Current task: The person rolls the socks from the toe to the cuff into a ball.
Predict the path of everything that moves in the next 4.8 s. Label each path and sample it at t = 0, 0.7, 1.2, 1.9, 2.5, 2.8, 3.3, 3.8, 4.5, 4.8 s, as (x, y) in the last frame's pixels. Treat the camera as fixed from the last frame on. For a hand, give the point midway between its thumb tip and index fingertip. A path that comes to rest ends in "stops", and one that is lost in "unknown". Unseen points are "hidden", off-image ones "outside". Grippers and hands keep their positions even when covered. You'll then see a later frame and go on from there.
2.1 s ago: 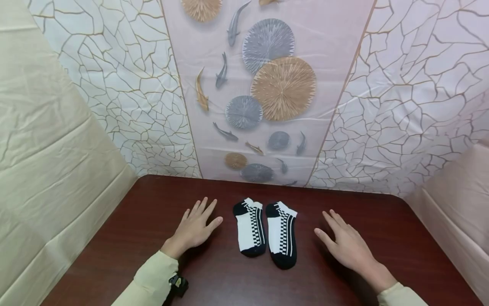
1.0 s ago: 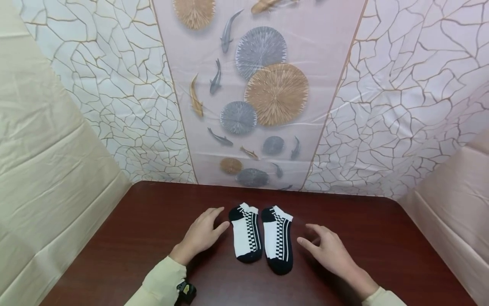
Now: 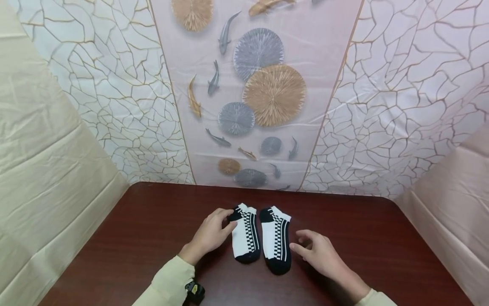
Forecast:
left hand: (240, 216) (252, 214) (258, 213) (264, 212) (268, 211) (270, 211) stops
right hand: (297, 238) (292, 241) (291, 242) (289, 242) (288, 244) (288, 246) (288, 248) (289, 251) stops

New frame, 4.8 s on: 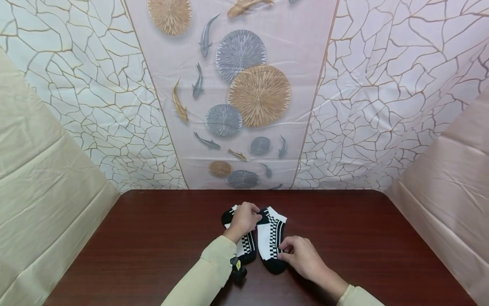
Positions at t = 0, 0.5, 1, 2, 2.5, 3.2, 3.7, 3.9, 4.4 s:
black and white checkered ankle sock: (270, 240) (271, 240) (271, 238) (269, 234) (267, 232) (260, 233) (255, 233) (252, 233) (246, 233)
left hand: (266, 213) (269, 214) (268, 212) (265, 202) (263, 200) (255, 201) (249, 202) (246, 202) (241, 202)
right hand: (283, 252) (283, 252) (283, 249) (284, 238) (282, 240) (276, 240) (271, 239) (268, 239) (263, 239)

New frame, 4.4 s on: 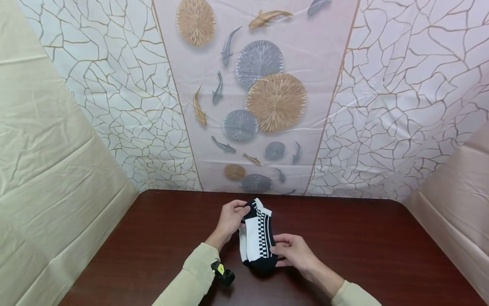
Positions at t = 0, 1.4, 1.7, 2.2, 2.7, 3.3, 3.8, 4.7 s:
left hand: (254, 205) (248, 208) (247, 207) (244, 209) (245, 212) (245, 213) (247, 214) (254, 251)
right hand: (275, 242) (271, 243) (272, 243) (271, 248) (270, 251) (267, 256) (267, 257) (262, 264)

